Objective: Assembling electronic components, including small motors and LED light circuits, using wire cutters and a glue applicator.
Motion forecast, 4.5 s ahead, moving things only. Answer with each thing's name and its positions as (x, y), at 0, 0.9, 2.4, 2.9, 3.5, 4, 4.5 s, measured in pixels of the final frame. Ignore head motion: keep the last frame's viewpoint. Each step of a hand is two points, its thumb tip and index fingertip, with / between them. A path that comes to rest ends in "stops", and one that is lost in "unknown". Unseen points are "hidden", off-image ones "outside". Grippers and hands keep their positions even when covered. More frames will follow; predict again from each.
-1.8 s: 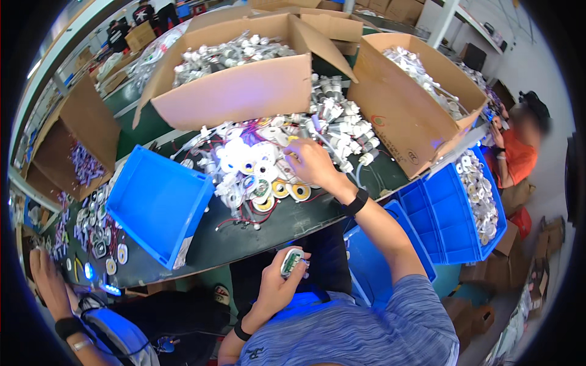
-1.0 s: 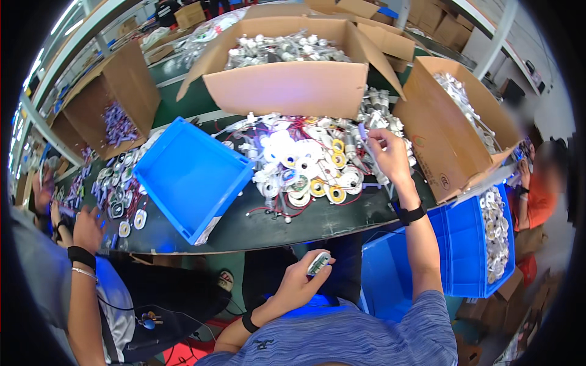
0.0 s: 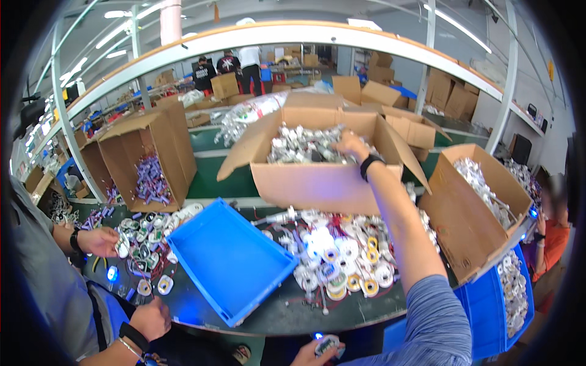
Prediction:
white oval circuit board with wired LED: (327, 345) (333, 349) (342, 322) (351, 331) (353, 333) (348, 326) (347, 326)
small pump motor with clear tubes: hidden (380, 146) (377, 302) stops
left hand: (338, 350)/(338, 339) (352, 349)/(354, 341) (355, 321)/(357, 319) (347, 317)/(351, 318) (351, 318)/(354, 322) (342, 322)/(344, 311) (343, 325)/(343, 314)
right hand: (333, 147)/(342, 139) (400, 98)/(388, 99) (365, 325)/(363, 321) (369, 319)/(370, 317) (368, 323)/(370, 321) (363, 326)/(366, 324) (361, 328)/(365, 326)

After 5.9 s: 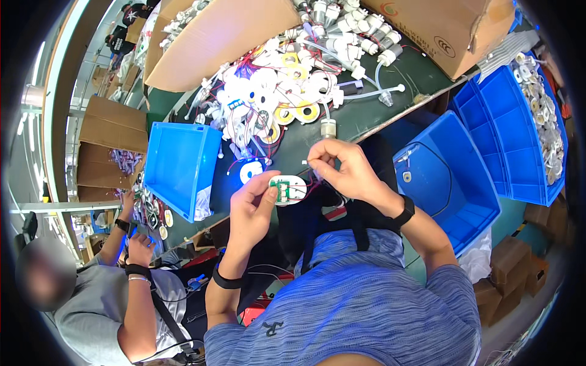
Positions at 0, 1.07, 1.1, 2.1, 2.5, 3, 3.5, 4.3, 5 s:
white oval circuit board with wired LED: (287, 189) (294, 199) (294, 197) (294, 185) (296, 215) (303, 211) (308, 207) (314, 207) (288, 200)
small pump motor with clear tubes: (329, 129) (326, 130) (325, 129) (322, 139) (323, 141) (322, 144) stops
glowing white LED ring with wires: (251, 172) (251, 172) (251, 172) (251, 172) (251, 172) (251, 172) (240, 171) (178, 86) hidden
left hand: (276, 185)/(276, 171) (282, 194)/(287, 183) (282, 193)/(287, 182) (288, 185)/(287, 174) (285, 203)/(297, 197) (294, 193)/(305, 195) (300, 190)/(311, 193) (309, 191)/(319, 193) (282, 187)/(291, 186)
right hand: (314, 161)/(315, 158) (312, 165)/(312, 162) (311, 165)/(311, 162) (305, 184)/(307, 181) (300, 185)/(299, 182) (284, 163)/(290, 154) (234, 133)/(249, 145) (151, 47)/(160, 53) (287, 188)/(283, 180)

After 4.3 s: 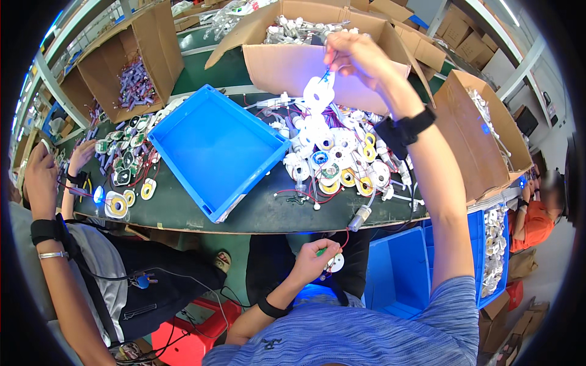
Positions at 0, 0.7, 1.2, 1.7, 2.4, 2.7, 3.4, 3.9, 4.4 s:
white oval circuit board with wired LED: (332, 261) (321, 247) (324, 238) (328, 235) (342, 247) (339, 241) (346, 214) (340, 195) (333, 200)
small pump motor with clear tubes: (360, 218) (360, 218) (360, 218) (360, 218) (360, 218) (360, 227) (356, 216) (345, 217) (337, 222)
left hand: (337, 246)/(340, 251) (324, 234)/(327, 236) (320, 236)/(322, 221) (326, 237)/(325, 222) (335, 245)/(333, 235) (331, 240)/(329, 228) (340, 210)/(337, 202) (334, 190)/(333, 181) (327, 194)/(327, 188)
right hand: (327, 40)/(327, 53) (332, 237)/(332, 229) (339, 242)/(341, 238) (341, 240)/(345, 236) (401, 231)/(408, 228) (370, 241)/(377, 229) (376, 229)/(377, 221) (342, 252)/(326, 238) (371, 248)/(360, 239)

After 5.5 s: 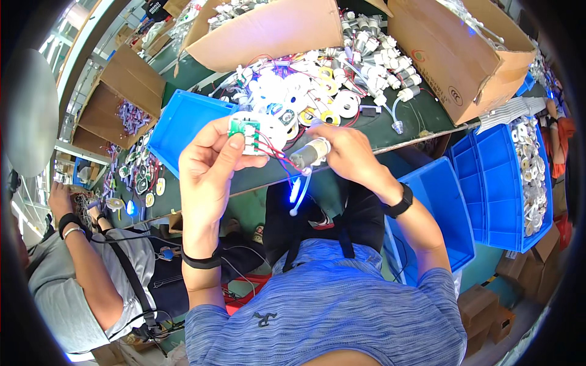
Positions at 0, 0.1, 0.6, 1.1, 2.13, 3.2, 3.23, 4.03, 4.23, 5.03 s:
white oval circuit board with wired LED: (256, 134) (245, 140) (163, 150) (133, 184) (173, 192) (206, 185) (206, 184) (205, 179) (206, 179) (214, 176)
small pump motor with clear tubes: (310, 154) (312, 154) (250, 132) (191, 148) (214, 161) (228, 149) (227, 149) (227, 141) (228, 142) (233, 143)
left hand: (238, 136)/(246, 119) (224, 142)/(233, 123) (140, 162)/(146, 137) (123, 193)/(124, 176) (164, 198)/(165, 184) (203, 189)/(201, 177) (204, 189)/(202, 177) (205, 184)/(200, 171) (206, 185)/(201, 171) (218, 183)/(208, 172)
right hand: (327, 144)/(314, 135) (329, 131)/(318, 123) (244, 75)/(234, 68) (183, 107)/(176, 107) (201, 135)/(194, 140) (200, 135)/(206, 131) (199, 135)/(206, 131) (200, 130)/(206, 125) (202, 130)/(209, 124) (215, 128)/(219, 123)

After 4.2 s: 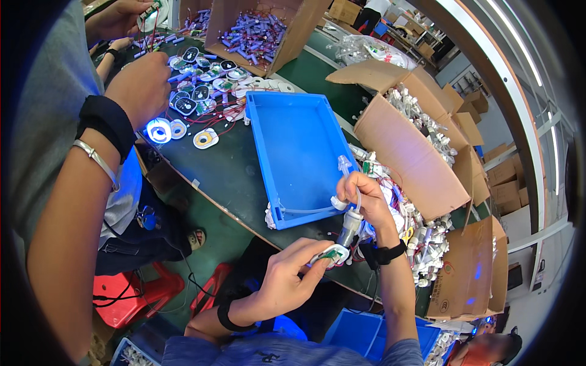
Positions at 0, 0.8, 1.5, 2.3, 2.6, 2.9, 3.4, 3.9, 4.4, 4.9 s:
white oval circuit board with wired LED: (331, 256) (335, 257) (331, 256) (332, 256) (331, 259) (326, 250) (315, 254) (314, 263) (309, 258) (317, 256)
small pump motor with clear tubes: (350, 228) (353, 233) (350, 232) (351, 231) (350, 232) (342, 226) (344, 214) (334, 254) stops
left hand: (325, 260)/(331, 243) (329, 264)/(333, 247) (326, 262)/(330, 245) (326, 263)/(331, 246) (323, 264)/(329, 249) (317, 254)/(321, 239) (310, 255)/(308, 238) (310, 262)/(306, 249) (308, 259)/(305, 233) (313, 257)/(310, 233)
right hand: (349, 195)/(355, 196) (352, 203)/(361, 208) (349, 202)/(357, 204) (348, 200)/(353, 203) (349, 202)/(344, 186) (350, 196)/(350, 177) (372, 175)/(373, 163) (364, 221)/(362, 214) (355, 237)/(358, 218) (353, 244)/(352, 222)

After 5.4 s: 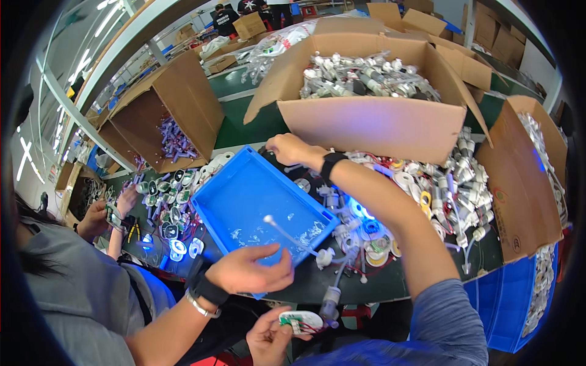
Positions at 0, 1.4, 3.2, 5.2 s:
white oval circuit board with wired LED: (301, 322) (295, 309) (275, 309) hidden
small pump motor with clear tubes: (330, 303) (309, 288) (296, 288) hidden
left hand: (289, 327)/(286, 308) (285, 315)/(281, 296) (264, 315)/(256, 298) unknown
right hand: (275, 150)/(269, 148) (426, 238)/(419, 234) (294, 187)/(287, 195) unknown

